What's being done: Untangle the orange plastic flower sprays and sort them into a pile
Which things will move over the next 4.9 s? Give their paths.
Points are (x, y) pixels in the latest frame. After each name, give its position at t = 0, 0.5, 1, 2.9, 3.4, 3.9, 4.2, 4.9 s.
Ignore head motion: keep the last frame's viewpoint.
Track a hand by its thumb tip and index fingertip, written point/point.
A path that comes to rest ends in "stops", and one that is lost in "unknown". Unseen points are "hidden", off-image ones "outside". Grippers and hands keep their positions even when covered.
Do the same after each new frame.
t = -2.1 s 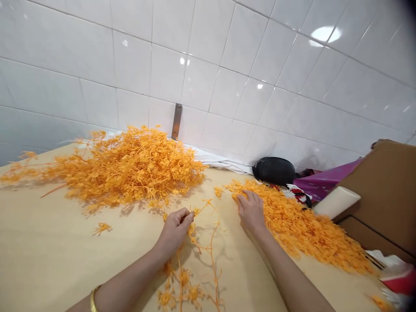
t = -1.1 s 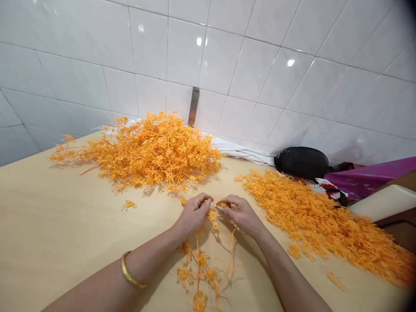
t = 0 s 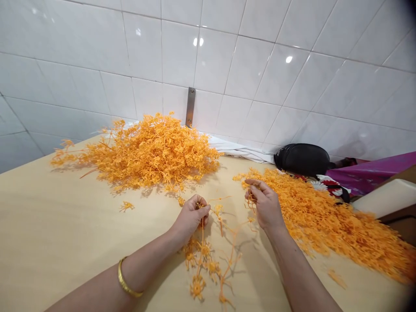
orange plastic flower spray: (209, 247) (203, 248) (211, 249) (182, 239) (196, 224) (199, 228) (203, 230) (215, 225)
left hand: (213, 206)/(205, 207) (214, 206)/(207, 198) (217, 217)/(216, 218) (200, 198)/(199, 201) (193, 191)/(190, 190) (202, 195)/(201, 192) (205, 198)/(205, 195) (205, 199)/(202, 194)
right hand: (250, 186)/(247, 182) (213, 206)/(216, 214) (229, 197)/(231, 197) (288, 184)/(283, 189) (240, 194)/(240, 190) (206, 211)/(200, 201) (202, 210)/(201, 201) (214, 205)/(211, 202)

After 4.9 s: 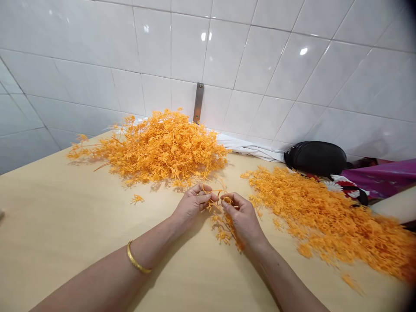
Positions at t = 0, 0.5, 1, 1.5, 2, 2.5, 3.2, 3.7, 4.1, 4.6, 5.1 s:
orange plastic flower spray: (223, 221) (225, 218) (231, 210) (221, 206) (217, 201) (216, 200) (217, 199) (218, 203) (226, 209) (221, 207) (233, 218)
left hand: (213, 195)/(210, 190) (221, 202)/(219, 206) (218, 196)/(214, 200) (214, 193)/(218, 197) (213, 190)/(219, 198) (211, 191)/(214, 192) (214, 194)/(211, 196) (210, 196)/(204, 192) (220, 203)/(215, 206) (223, 209)/(221, 212) (233, 216)/(230, 217)
right hand: (222, 201)/(219, 199) (227, 196)/(223, 199) (265, 185)/(264, 191) (227, 194)/(226, 194) (220, 205)/(217, 210) (217, 208)/(218, 216) (219, 211)/(216, 216) (210, 245)/(216, 259) (271, 194)/(270, 188) (224, 204)/(220, 206) (274, 182)/(271, 189)

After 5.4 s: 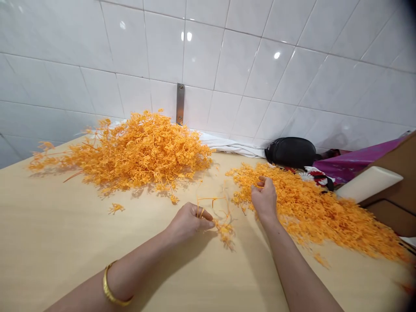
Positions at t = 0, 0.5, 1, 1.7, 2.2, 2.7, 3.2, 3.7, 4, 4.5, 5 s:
orange plastic flower spray: (221, 225) (216, 213) (204, 204) (219, 211) (207, 207) (221, 222) (210, 213) (208, 213) (210, 215) (212, 222) (210, 209)
left hand: (216, 224)/(214, 223) (210, 205)/(206, 213) (201, 194)/(202, 205) (214, 205)/(212, 211) (197, 194)/(197, 200) (218, 218)/(219, 225) (200, 199)/(202, 202) (203, 202)/(204, 205) (207, 201)/(208, 206) (209, 208)/(209, 214) (206, 207)/(207, 209)
right hand: (252, 185)/(257, 179) (237, 182)/(230, 183) (210, 205)/(207, 194) (234, 181)/(233, 190) (227, 193)/(228, 188) (234, 182)/(236, 190) (220, 192)/(219, 197) (213, 199)/(220, 208) (218, 187)/(219, 199) (247, 180)/(246, 190) (209, 216)/(206, 218)

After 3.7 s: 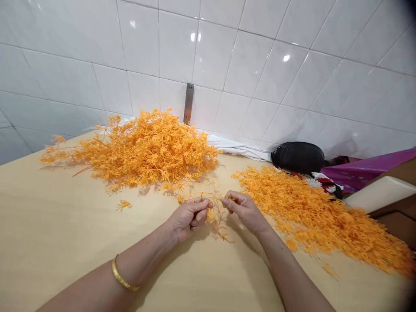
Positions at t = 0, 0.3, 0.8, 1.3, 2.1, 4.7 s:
orange plastic flower spray: (216, 215) (218, 217) (220, 225) (217, 211) (227, 234) hidden
left hand: (210, 203)/(212, 207) (215, 203)/(216, 208) (217, 210)/(217, 216) (214, 209)/(215, 211) (227, 222)/(227, 226) unknown
right hand: (221, 201)/(227, 211) (226, 189)/(227, 201) (256, 183)/(254, 194) (217, 218)/(214, 220) (287, 245)/(285, 226) (162, 156)/(172, 145)

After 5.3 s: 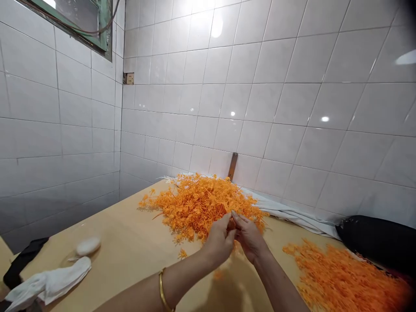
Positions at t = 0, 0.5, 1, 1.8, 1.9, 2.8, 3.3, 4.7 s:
orange plastic flower spray: (228, 236) (237, 258) (259, 309) outside outside outside outside outside
left hand: (232, 228)/(239, 223) (214, 214)/(219, 193) (202, 209)/(210, 201) outside outside (272, 285)/(268, 293) (283, 310)/outside (291, 297)/(280, 304)
right hand: (232, 212)/(230, 222) (242, 231)/(250, 245) unknown

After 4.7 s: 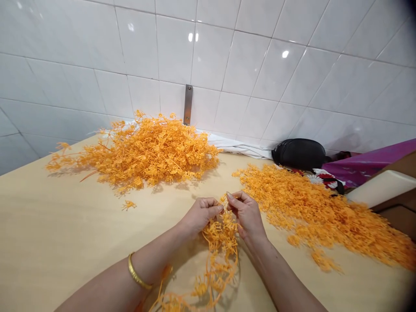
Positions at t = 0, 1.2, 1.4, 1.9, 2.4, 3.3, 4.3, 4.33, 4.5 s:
orange plastic flower spray: (220, 256) (223, 257) (226, 257) (222, 260) (224, 233) (220, 226) (202, 241) stops
left hand: (230, 206)/(221, 213) (217, 208)/(215, 208) (217, 207)/(215, 208) (218, 205)/(215, 207) (208, 197)/(204, 196) (206, 198)/(205, 196) (205, 195)/(213, 198) stops
right hand: (226, 194)/(231, 201) (267, 185)/(269, 185) (256, 186)/(252, 187) (220, 202)/(222, 210) (276, 182)/(278, 189) (277, 185)/(282, 193) (211, 211)/(213, 204) (211, 211)/(212, 204) (214, 210)/(209, 205)

